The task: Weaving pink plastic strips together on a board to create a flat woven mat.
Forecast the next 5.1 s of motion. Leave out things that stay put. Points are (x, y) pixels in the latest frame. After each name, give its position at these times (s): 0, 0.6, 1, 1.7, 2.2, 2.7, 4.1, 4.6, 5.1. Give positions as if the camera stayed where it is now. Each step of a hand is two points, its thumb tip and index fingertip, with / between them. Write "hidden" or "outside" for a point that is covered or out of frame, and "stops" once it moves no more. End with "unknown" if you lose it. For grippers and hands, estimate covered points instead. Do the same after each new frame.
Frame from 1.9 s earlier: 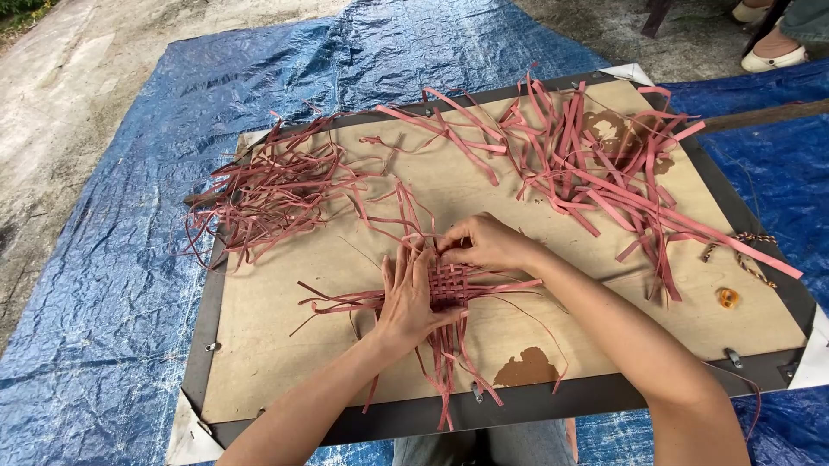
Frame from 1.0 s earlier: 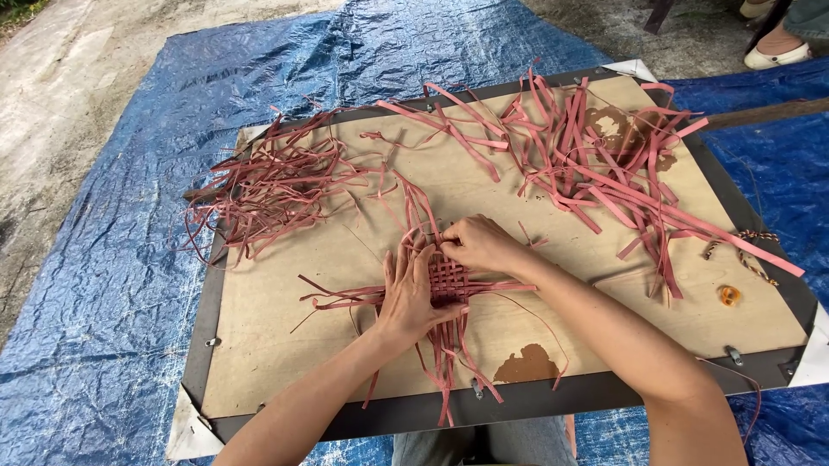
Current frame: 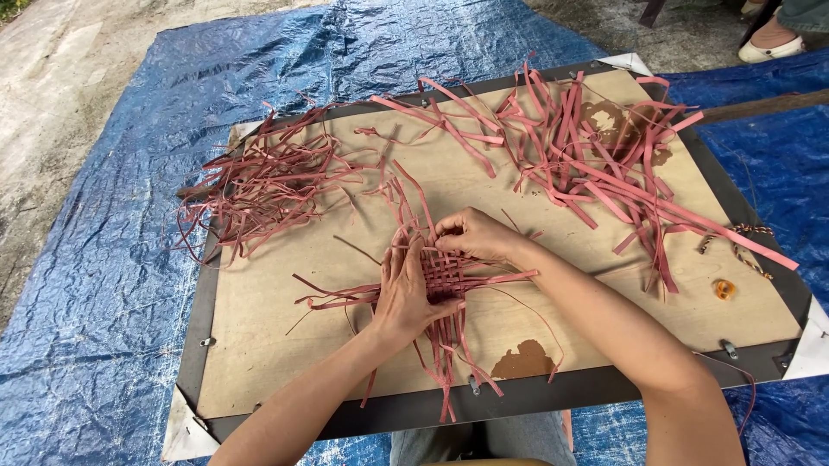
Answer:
left hand: (468, 306)/(424, 242) (471, 300)/(427, 247) (473, 299)/(425, 248) (463, 300)/(427, 268) (464, 301)/(428, 262) (462, 299)/(427, 266) (454, 298)/(426, 246) (455, 299)/(421, 248) (459, 296)/(418, 252)
right hand: (435, 242)/(430, 241) (439, 246)/(436, 245) (431, 251)/(427, 247) (421, 255)/(424, 255) (422, 250)/(422, 242) (424, 256)/(420, 242) (425, 245)/(417, 250) (425, 250)/(419, 256) (420, 260)/(413, 241)

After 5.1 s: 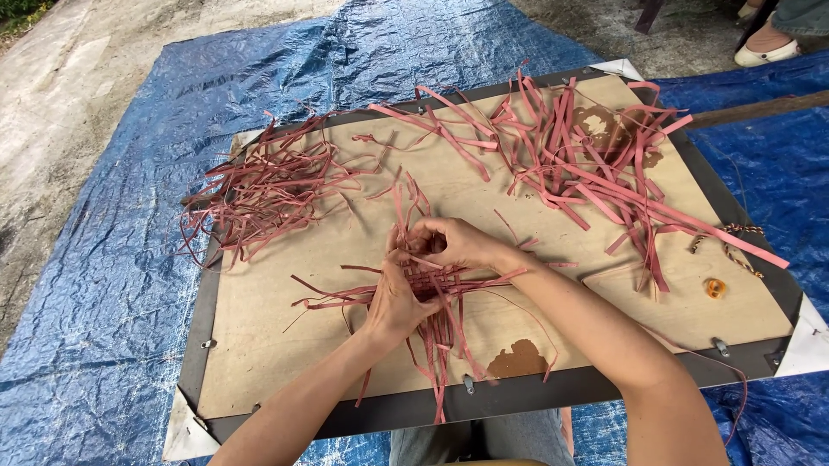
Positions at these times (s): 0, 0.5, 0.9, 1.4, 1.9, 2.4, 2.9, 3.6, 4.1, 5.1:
left hand: (453, 297)/(412, 253) (452, 297)/(409, 238) (451, 296)/(408, 235) (452, 298)/(409, 237) (415, 269)/(388, 232) (406, 263)/(385, 228) (398, 264)/(388, 247) (405, 267)/(399, 247) (392, 262)/(384, 230) (378, 255)/(387, 254)
right hand: (415, 262)/(409, 244) (416, 252)/(411, 246) (413, 249)/(409, 245) (412, 249)/(413, 252) (417, 243)/(399, 231) (419, 243)/(402, 238) (410, 245)/(411, 247) (413, 243)/(417, 249) (419, 250)/(408, 251) (418, 251)/(408, 254)

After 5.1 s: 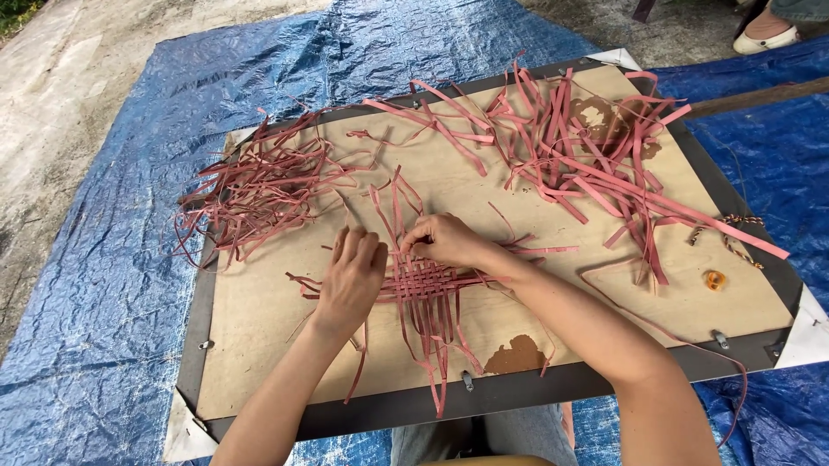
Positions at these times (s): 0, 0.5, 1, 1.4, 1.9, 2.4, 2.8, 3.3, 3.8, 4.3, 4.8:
left hand: (371, 253)/(380, 252) (395, 279)/(384, 252) (401, 320)/(393, 257) (398, 319)/(392, 261) (399, 316)/(392, 272) (388, 291)/(392, 264) (394, 313)/(400, 285) (406, 293)/(415, 273) (460, 322)/(422, 251) (459, 318)/(426, 254) (463, 306)/(426, 250)
right hand: (412, 248)/(401, 251) (416, 236)/(406, 230) (454, 242)/(451, 234) (466, 293)/(463, 272) (467, 298)/(471, 284) (474, 300)/(469, 296) (465, 300)/(469, 292) (445, 271)/(446, 262) (430, 246)/(432, 242) (431, 227)/(436, 226) (428, 224)/(434, 223)

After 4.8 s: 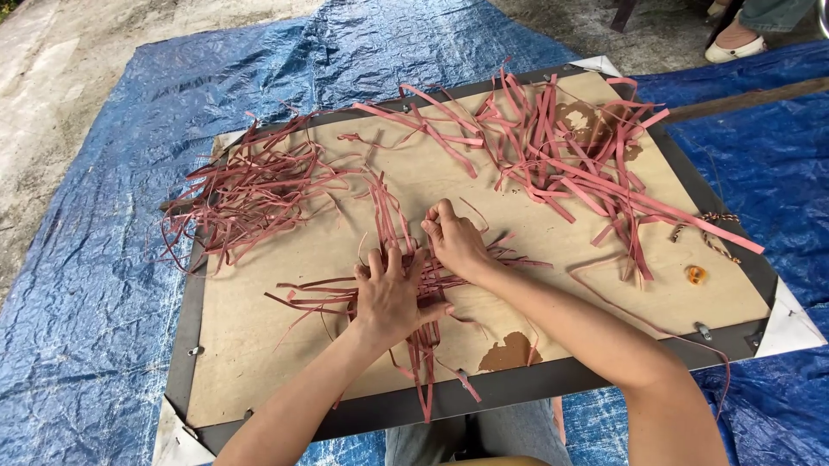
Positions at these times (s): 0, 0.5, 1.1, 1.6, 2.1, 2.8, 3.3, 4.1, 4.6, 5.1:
pink woven strip mat: (414, 285) (414, 283) (411, 281) (412, 282) (411, 281) (410, 279) (409, 278) (410, 275) (415, 267) (412, 268)
left hand: (458, 303)/(421, 249) (456, 298)/(419, 256) (438, 298)/(439, 298) (446, 312)/(441, 308) (448, 316)/(455, 308) (448, 315)/(439, 316) (449, 311)/(441, 308) (376, 297)/(378, 274) (388, 315)/(380, 270) (383, 310)/(377, 268)
right hand: (423, 224)/(428, 223) (426, 231)/(426, 228) (430, 244)/(426, 235) (425, 244)/(425, 238) (418, 244)/(419, 240) (417, 243)/(417, 239) (415, 242)/(416, 238) (420, 241)/(420, 232) (433, 234)/(434, 231) (443, 258)/(437, 253)

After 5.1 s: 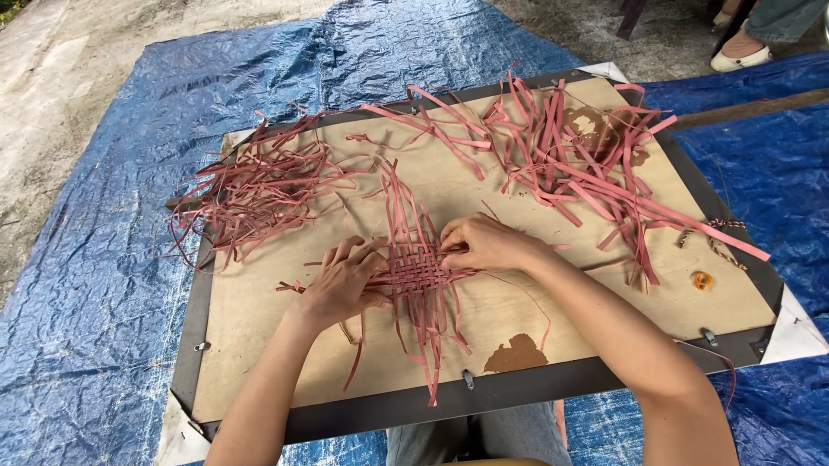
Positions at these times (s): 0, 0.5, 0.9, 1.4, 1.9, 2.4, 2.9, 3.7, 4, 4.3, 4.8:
left hand: (389, 310)/(384, 268) (391, 304)/(383, 274) (389, 304)/(383, 277) (387, 303)/(384, 281) (386, 303)/(384, 284) (384, 300)/(383, 284) (390, 303)/(382, 285) (388, 301)/(380, 285) (386, 300)/(382, 287) (386, 303)/(382, 287) (386, 306)/(382, 295)
right hand: (449, 259)/(443, 255) (456, 289)/(450, 266) (454, 285)/(446, 269) (458, 286)/(451, 266) (461, 289)/(453, 271) (456, 287)/(450, 269) (449, 276)/(448, 266) (448, 267)/(455, 266) (448, 272)/(456, 272) (463, 285)/(454, 273) (461, 292)/(462, 281)

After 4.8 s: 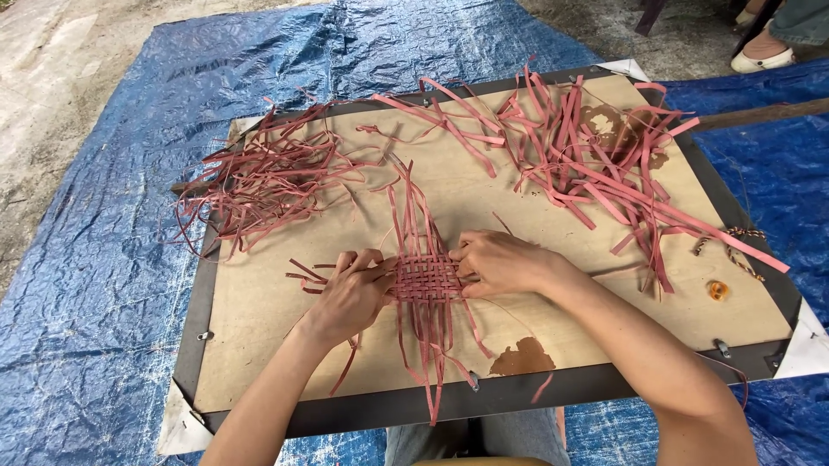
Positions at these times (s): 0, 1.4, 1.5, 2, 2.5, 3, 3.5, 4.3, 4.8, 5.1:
left hand: (392, 301)/(388, 290) (392, 301)/(384, 295) (392, 302)/(385, 295) (394, 302)/(386, 294) (394, 302)/(388, 293) (392, 300)/(388, 292) (391, 299)/(389, 291) (398, 306)/(392, 284) (399, 299)/(389, 283) (398, 296)/(395, 270)
right hand: (469, 290)/(470, 279) (457, 299)/(461, 288) (459, 299)/(462, 288) (459, 296)/(463, 286) (460, 292)/(469, 292) (462, 297)/(463, 289) (459, 288)/(463, 286) (443, 297)/(459, 286) (445, 289)/(458, 281) (447, 281)/(443, 264)

